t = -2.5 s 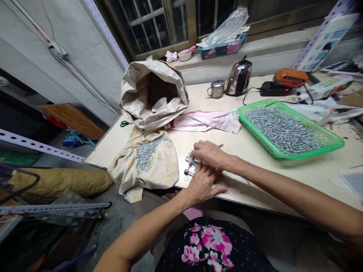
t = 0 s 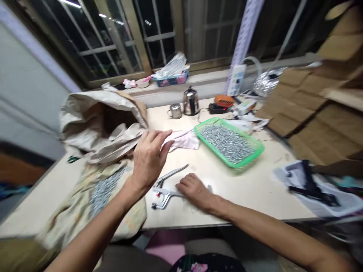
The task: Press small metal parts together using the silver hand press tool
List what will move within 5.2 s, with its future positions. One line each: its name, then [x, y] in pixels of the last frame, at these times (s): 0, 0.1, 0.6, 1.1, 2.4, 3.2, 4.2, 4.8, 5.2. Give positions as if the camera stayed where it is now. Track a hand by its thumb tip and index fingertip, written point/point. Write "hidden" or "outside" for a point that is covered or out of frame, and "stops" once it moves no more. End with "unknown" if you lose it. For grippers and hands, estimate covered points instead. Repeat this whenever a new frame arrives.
silver hand press tool: [168, 190] [173, 190] [171, 193] [170, 194] [171, 192] [172, 192] [182, 183] [169, 186] [168, 187]
left hand: [172, 140]/[172, 132] [150, 152]/[150, 151] [113, 197]/[112, 200] [111, 196]/[113, 198] [161, 201]/[159, 207] [164, 197]/[162, 194] [182, 182]/[179, 182] [194, 205]/[191, 189] [199, 219]/[192, 201]
right hand: [180, 187]/[181, 189] [182, 188]/[180, 190] [181, 192]/[177, 192] [175, 202]/[172, 194] [178, 191]/[181, 193] [180, 191]/[173, 178] [184, 181]/[187, 181] [184, 166]/[186, 167] [166, 192]/[166, 196]

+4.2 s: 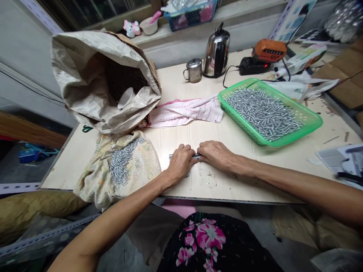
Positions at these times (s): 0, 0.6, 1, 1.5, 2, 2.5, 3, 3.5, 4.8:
silver hand press tool: [196, 157] [182, 160] [182, 161] [185, 165] [185, 165] [181, 164] [180, 166] [181, 166] [179, 169]
small metal pin: hidden hidden hidden hidden hidden [150, 174] [170, 175] [172, 176] [171, 180]
left hand: [197, 158]/[193, 157] [211, 180]/[208, 165] [216, 194]/[208, 177] [125, 188]/[126, 188] [125, 184]/[128, 184] [151, 177]/[153, 174] [172, 175]/[169, 176] [178, 174]/[171, 178] [177, 179]/[170, 184]
right hand: [199, 157]/[202, 156] [200, 140]/[202, 142] [181, 166]/[180, 170] [178, 151]/[176, 150] unknown

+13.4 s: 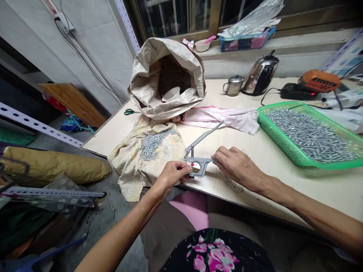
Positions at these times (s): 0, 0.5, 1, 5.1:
left hand: [193, 168]/[192, 171] [194, 172]/[192, 177] [194, 173]/[192, 177] [229, 195]/[234, 191]
right hand: [215, 160]/[215, 163] [211, 165]/[213, 166] [214, 173]/[207, 149] unknown

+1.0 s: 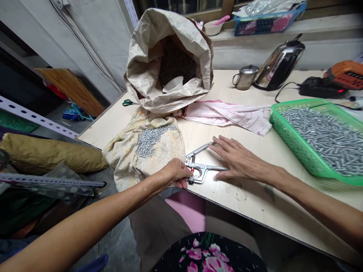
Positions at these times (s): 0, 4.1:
left hand: [192, 176]/[190, 180] [232, 210]/[237, 206]

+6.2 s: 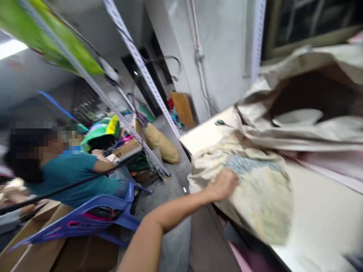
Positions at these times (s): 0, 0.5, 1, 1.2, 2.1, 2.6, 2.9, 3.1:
small metal pin: hidden hidden hidden [339, 242] [336, 271] outside outside outside
left hand: [233, 179]/[233, 181] [254, 177]/[254, 175] [310, 219]/[312, 220] [336, 238]/[325, 235] outside/[326, 268] outside outside outside

